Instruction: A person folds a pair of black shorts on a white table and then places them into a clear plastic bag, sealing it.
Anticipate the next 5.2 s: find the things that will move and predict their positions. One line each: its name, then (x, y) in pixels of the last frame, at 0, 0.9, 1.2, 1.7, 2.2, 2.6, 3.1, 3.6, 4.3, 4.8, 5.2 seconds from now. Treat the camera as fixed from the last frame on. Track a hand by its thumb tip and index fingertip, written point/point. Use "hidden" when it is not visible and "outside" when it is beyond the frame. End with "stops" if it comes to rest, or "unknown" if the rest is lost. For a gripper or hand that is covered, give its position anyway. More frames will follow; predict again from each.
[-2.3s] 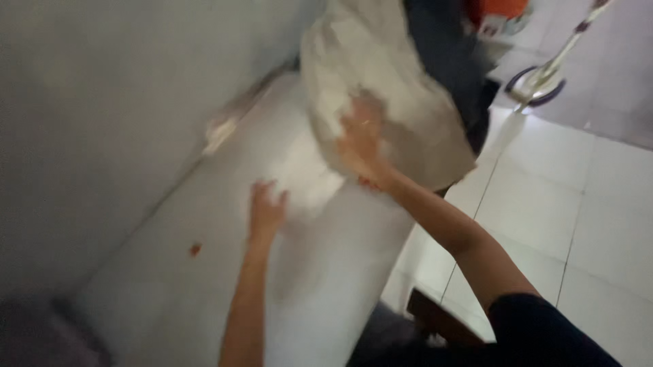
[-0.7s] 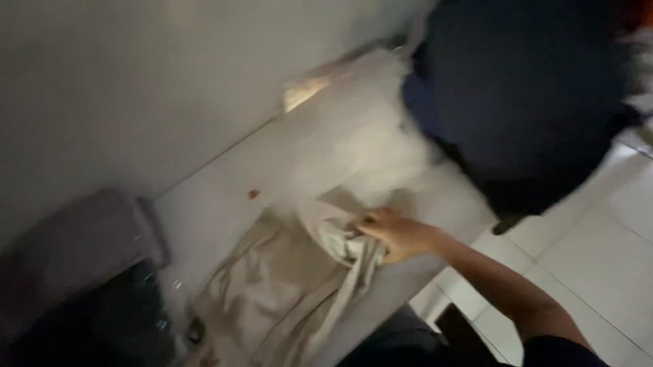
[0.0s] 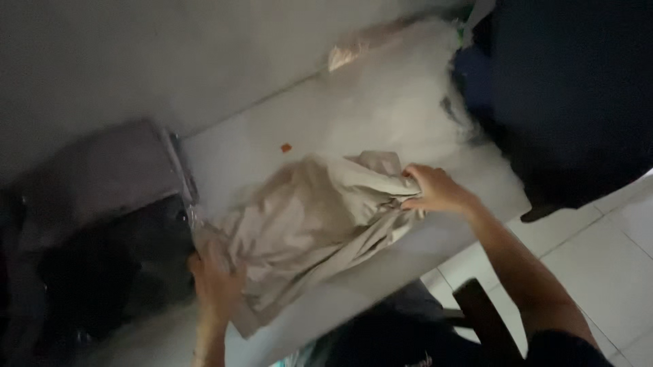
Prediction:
beige shorts with red logo: (306, 229) (298, 236) (295, 233) (317, 236) (324, 220) (331, 210) (314, 199) (318, 206) (318, 195) (317, 205) (321, 203)
left hand: (239, 261)/(217, 237) (317, 215)/(332, 215) (303, 229)/(316, 240) (185, 276)/(186, 293) (225, 221)/(215, 220) (218, 215)/(216, 206) (306, 276)/(323, 256) (342, 196)/(331, 175) (300, 156)/(280, 155) (226, 179)/(222, 181) (249, 182)/(245, 172)
right hand: (403, 201)/(404, 181) (339, 251)/(343, 186) (354, 210)/(344, 192) (405, 141)/(409, 141) (394, 127)/(406, 134) (418, 133)/(428, 114) (442, 175)/(448, 169) (366, 144)/(366, 125) (360, 128)/(369, 111) stops

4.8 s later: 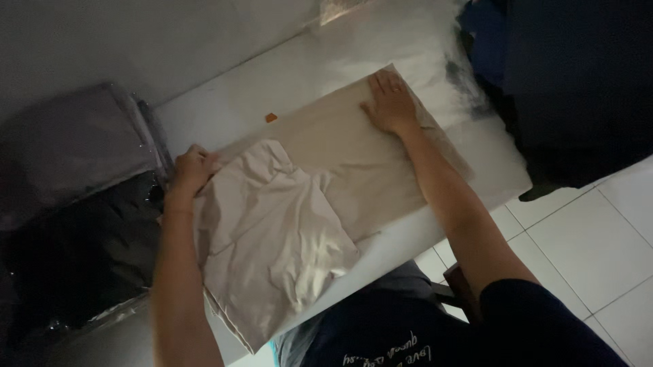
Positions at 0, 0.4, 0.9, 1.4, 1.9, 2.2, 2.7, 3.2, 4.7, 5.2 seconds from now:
beige shorts with red logo: (311, 189) (316, 188) (307, 182) (305, 189) (309, 176) (311, 176) (311, 176) (310, 175) (316, 182) (318, 184)
left hand: (210, 155)/(206, 156) (235, 161)/(231, 149) (338, 219)/(335, 195) (353, 301)/(351, 255) (237, 221)/(242, 218) (236, 195)/(222, 196) (197, 265)/(180, 273) (220, 273)/(182, 280) (190, 275)/(172, 271) (269, 268)/(266, 269)
right hand: (362, 102)/(372, 78) (361, 101)/(372, 78) (399, 142)/(399, 121) (387, 159)/(383, 137) (407, 139)/(410, 112) (409, 139)/(414, 109) (297, 262)/(290, 247) (307, 225)/(301, 211) (403, 146)/(403, 119) (381, 144)/(383, 119)

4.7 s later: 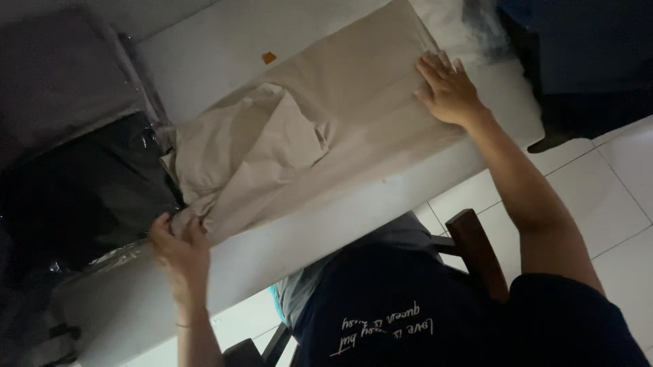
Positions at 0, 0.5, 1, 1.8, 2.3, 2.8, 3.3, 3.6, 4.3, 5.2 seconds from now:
left hand: (191, 221)/(172, 217) (271, 216)/(269, 217) (265, 221)/(266, 221) (275, 229)/(272, 237) (263, 231)/(267, 231) (259, 230)/(267, 233) (253, 231)/(259, 233) (252, 238)/(260, 243) (223, 211)/(210, 206) (219, 215)/(201, 211)
right hand: (416, 91)/(418, 60) (392, 89)/(395, 61) (394, 90)/(397, 63) (396, 91)/(398, 67) (395, 89)/(398, 65) (393, 89)/(396, 64) (400, 72)/(406, 63) (377, 56)/(385, 37) (251, 109)/(236, 80) (460, 109)/(485, 97)

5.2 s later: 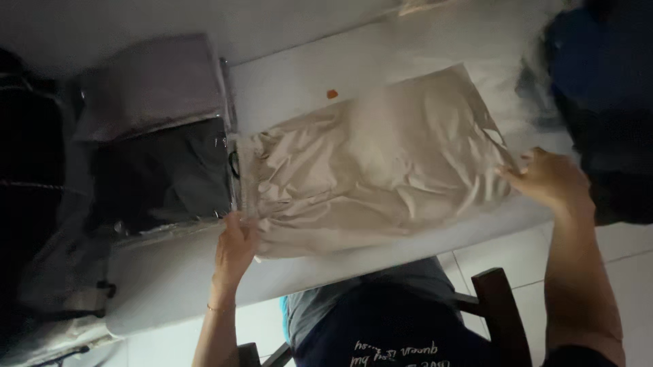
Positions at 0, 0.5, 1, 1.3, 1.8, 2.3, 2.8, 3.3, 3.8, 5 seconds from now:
left hand: (257, 221)/(241, 215) (257, 151)/(263, 144) (254, 131)/(247, 131) (263, 126)/(258, 126) (256, 123)/(256, 129) (279, 129)/(267, 128) (297, 142)/(290, 131) (324, 213)/(320, 185) (261, 252)/(249, 241) (261, 258)/(241, 253)
right hand: (497, 169)/(524, 164) (443, 87)/(446, 76) (465, 68)/(472, 62) (456, 67)/(467, 56) (462, 76)/(459, 76) (466, 56)/(464, 59) (455, 94)/(464, 78) (493, 165)/(512, 159) (501, 178)/(515, 185) (404, 225)/(398, 208)

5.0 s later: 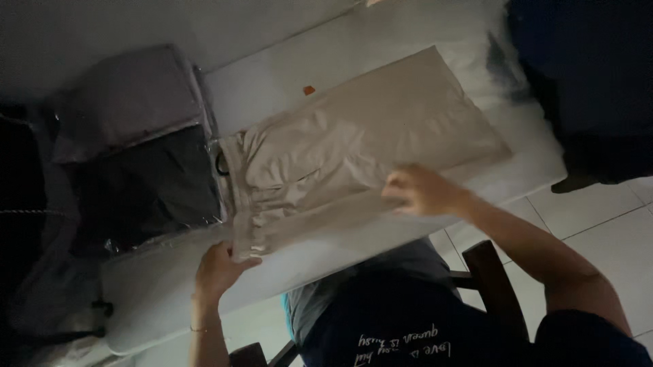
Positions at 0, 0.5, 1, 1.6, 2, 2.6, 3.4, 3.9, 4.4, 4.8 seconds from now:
beige shorts with red logo: (362, 153) (355, 151) (357, 153) (356, 157) (356, 162) (356, 158) (352, 161) (357, 159) (348, 162) (344, 159)
left hand: (258, 255)/(238, 253) (224, 222)/(225, 223) (239, 232)/(217, 227) (317, 243)/(322, 234) (360, 227)/(360, 225) (345, 221)/(347, 202) (256, 137)/(251, 132) (275, 129)/(268, 125) (314, 183)/(308, 156) (375, 214)/(380, 202)
right hand: (395, 207)/(387, 191) (330, 222)/(326, 219) (338, 233)/(338, 231) (379, 189)/(372, 179) (384, 199)/(368, 159) (410, 124)/(418, 104) (417, 71)/(415, 57) (404, 59)/(407, 52) (409, 72)/(409, 57) (429, 65)/(439, 41)

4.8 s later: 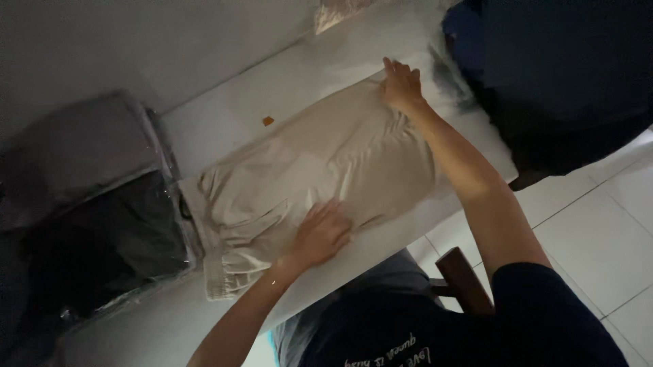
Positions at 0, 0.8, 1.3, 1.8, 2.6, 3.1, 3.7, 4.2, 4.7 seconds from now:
beige shorts with red logo: (311, 183) (313, 190) (298, 197) stops
left hand: (349, 235)/(351, 221) (379, 85)/(370, 75) (355, 91)/(352, 83) (337, 101)/(314, 91) (337, 109)/(325, 94) (344, 102)/(340, 80) (335, 111)/(337, 78) (337, 91)/(327, 79) (339, 105)/(325, 92)
right hand: (380, 83)/(386, 60) (423, 163)/(437, 144) (398, 185)/(392, 169) (362, 202)/(363, 200) (340, 163)/(344, 139) (336, 199)/(340, 153) (357, 206)/(357, 197) (337, 183)/(342, 151) (340, 187)/(345, 153)

